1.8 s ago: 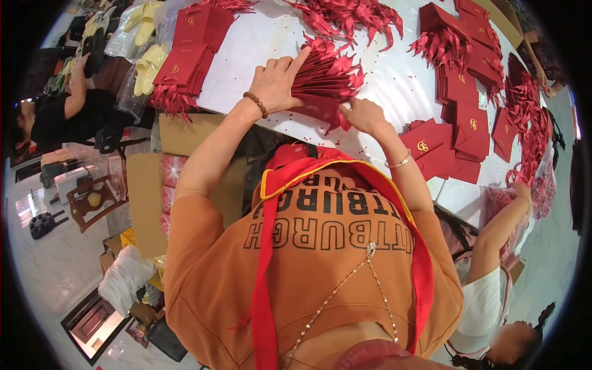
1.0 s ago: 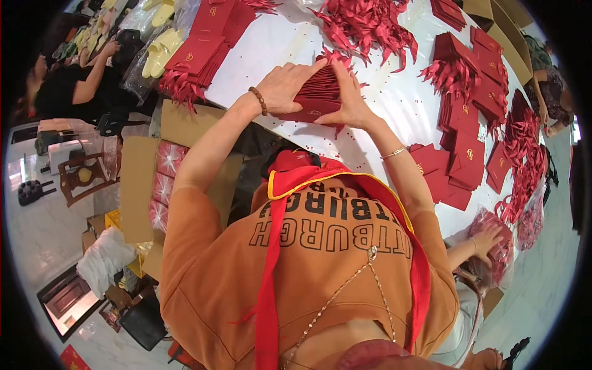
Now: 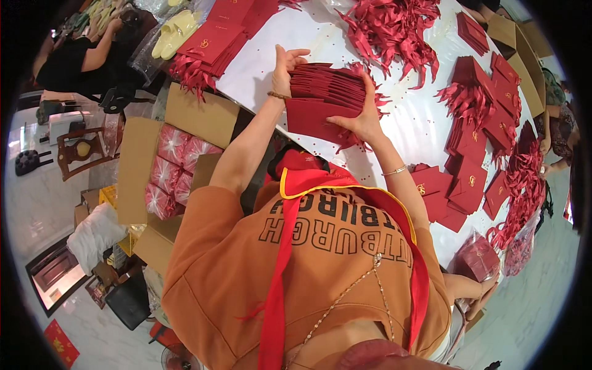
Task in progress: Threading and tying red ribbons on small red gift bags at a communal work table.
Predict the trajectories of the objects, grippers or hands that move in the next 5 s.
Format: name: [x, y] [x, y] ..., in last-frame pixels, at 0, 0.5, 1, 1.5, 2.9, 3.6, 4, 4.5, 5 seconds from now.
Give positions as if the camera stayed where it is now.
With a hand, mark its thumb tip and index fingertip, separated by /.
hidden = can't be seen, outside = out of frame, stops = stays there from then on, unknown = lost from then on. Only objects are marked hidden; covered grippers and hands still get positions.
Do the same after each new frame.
stack of red gift bags with ribbon handles: [324, 100] [332, 107] [344, 111] [338, 97] [352, 105] [346, 101] [344, 101] [344, 85] [345, 84]
left hand: [270, 47]/[304, 52] [289, 57]/[314, 59] [327, 117]/[338, 81] [320, 91]/[324, 62] [331, 110]/[340, 87] [331, 104]/[341, 85] [333, 105]/[343, 86] [335, 87]/[342, 69] [338, 88]/[341, 70]
right hand: [330, 123]/[360, 75] [337, 126]/[369, 84] [340, 134]/[374, 84] [340, 110]/[355, 91] [341, 105]/[363, 71] [338, 125]/[361, 85] [348, 114]/[354, 97] [357, 88]/[359, 85] [358, 94]/[360, 94]

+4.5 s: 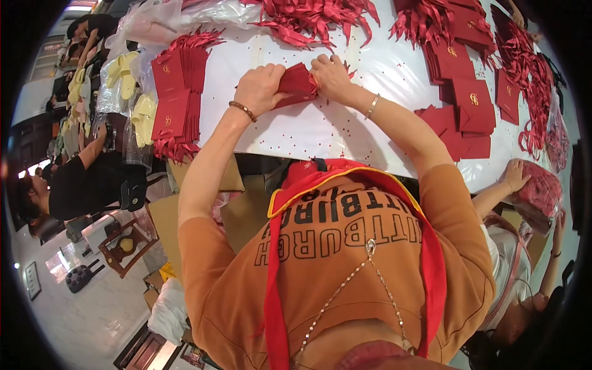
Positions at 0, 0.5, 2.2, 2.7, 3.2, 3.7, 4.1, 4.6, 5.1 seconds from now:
stack of red gift bags with ribbon handles: [295, 84] [296, 83] [299, 128] [302, 132] [304, 129] [306, 123] [290, 126] [246, 87] [230, 62]
left hand: [286, 93]/[280, 74] [289, 92]/[280, 75] [279, 121]/[289, 106] [282, 128]/[289, 112] [291, 120]/[299, 103] [299, 116]/[301, 94] [281, 122]/[283, 102] [233, 81]/[235, 67] [222, 56]/[226, 55]
right hand: [310, 77]/[310, 74] [315, 82]/[318, 80] [308, 97]/[301, 83] [367, 62]/[356, 68] [337, 89]/[318, 93] [302, 72]/[295, 74] [292, 76]/[282, 76] [255, 42]/[257, 43] [234, 49]/[246, 58]

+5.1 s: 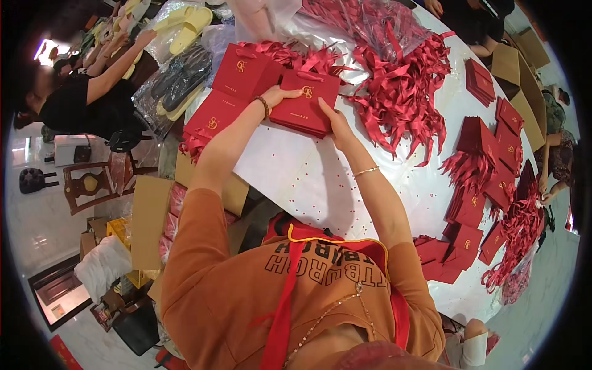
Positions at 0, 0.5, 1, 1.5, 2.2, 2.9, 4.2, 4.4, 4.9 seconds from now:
stack of red gift bags without handles: [431, 256] [431, 256] [431, 256] [431, 256] [431, 256] [431, 256] [404, 254] [398, 256] [393, 236]
red gift bag with gold logo: hidden hidden hidden hidden hidden [414, 259] [391, 243] [386, 246] [387, 228]
left hand: [300, 91]/[302, 90] [298, 88]/[294, 79] [302, 93]/[303, 71] [303, 86]/[309, 72] [343, 208]/[359, 201] [341, 211]/[359, 203] [401, 238]/[415, 215] [397, 242]/[407, 219] [390, 202]/[390, 191]
right hand: [321, 99]/[318, 107] [309, 99]/[320, 106] [304, 99]/[320, 107] [304, 183]/[305, 176] [318, 243]/[322, 243] [311, 245]/[314, 244] [401, 260]/[402, 259] [395, 258]/[401, 256] [399, 232]/[398, 223]

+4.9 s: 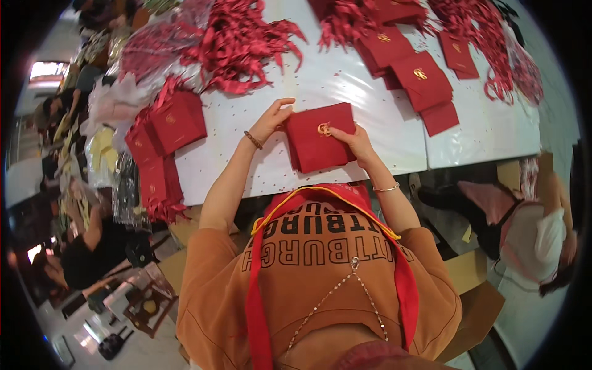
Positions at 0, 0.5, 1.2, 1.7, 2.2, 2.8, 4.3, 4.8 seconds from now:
stack of red gift bags without handles: [321, 137] [320, 137] [317, 147] [311, 155] stops
red gift bag with gold logo: [322, 136] [321, 134] [317, 146] [308, 150] [310, 151] stops
red satin ribbon: hidden hidden [237, 122] [239, 129] [245, 135] [247, 136] stops
left hand: [298, 115]/[299, 109] [266, 98]/[265, 87] [271, 128]/[270, 130] [282, 133]/[283, 132] [289, 143]/[288, 139] [289, 141]/[289, 139] [293, 133]/[292, 131] [291, 134]/[291, 132]
right hand: [332, 129]/[332, 123] [327, 130]/[335, 120] [324, 143]/[343, 123] [309, 136]/[315, 112] [303, 146]/[300, 127] [304, 139]/[303, 126] [301, 137]/[298, 127] [301, 138]/[297, 129]

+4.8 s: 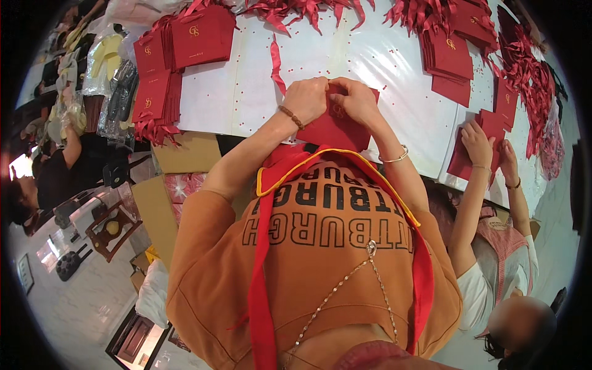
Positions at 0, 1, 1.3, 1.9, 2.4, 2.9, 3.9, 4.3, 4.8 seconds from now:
red satin ribbon: [278, 76] [281, 76] [271, 79] [274, 74] [290, 100] [286, 99] [285, 95] [310, 99] [295, 93]
left hand: [324, 90]/[323, 87] [326, 92]/[327, 75] [323, 94]/[317, 87] [324, 102]/[321, 86] [322, 89]/[320, 88] [321, 94]/[311, 98] [277, 54]/[270, 55] [325, 82]/[330, 82] [336, 94]/[339, 88]
right hand: [332, 97]/[330, 86] [332, 99]/[330, 87] [328, 101]/[331, 91] [329, 100]/[333, 91] [329, 105]/[330, 94] [323, 103]/[327, 95] [327, 96]/[332, 90] [342, 100]/[348, 87] [352, 106]/[357, 97]

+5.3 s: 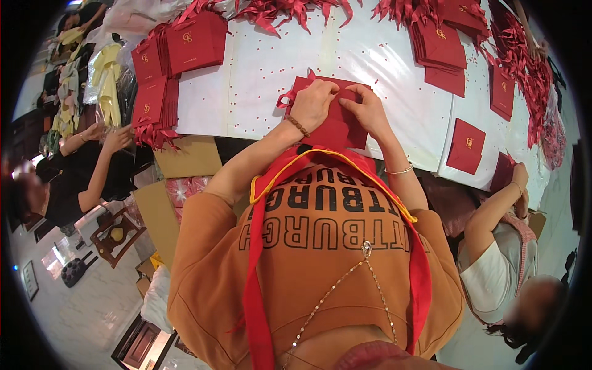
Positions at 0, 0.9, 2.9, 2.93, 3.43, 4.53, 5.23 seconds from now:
red gift bag with gold logo: [328, 116] [327, 115] [300, 117] [300, 115] [312, 111] [337, 114] [334, 113]
red satin ribbon: [285, 98] [286, 93] [312, 60] [309, 55] [329, 61] [327, 65] [322, 63]
red satin ribbon: hidden hidden hidden hidden hidden [264, 50] [278, 60]
left hand: [332, 95]/[335, 89] [334, 92]/[334, 89] [316, 42]/[312, 45] [313, 37]/[310, 41] [319, 76]/[336, 79] [270, 79]/[271, 76] [288, 88]/[285, 84]
right hand: [341, 101]/[345, 93] [342, 101]/[343, 88] [319, 110]/[322, 94] [319, 111]/[321, 95] [331, 95]/[338, 82] [357, 91]/[357, 88] [341, 89]/[342, 82]

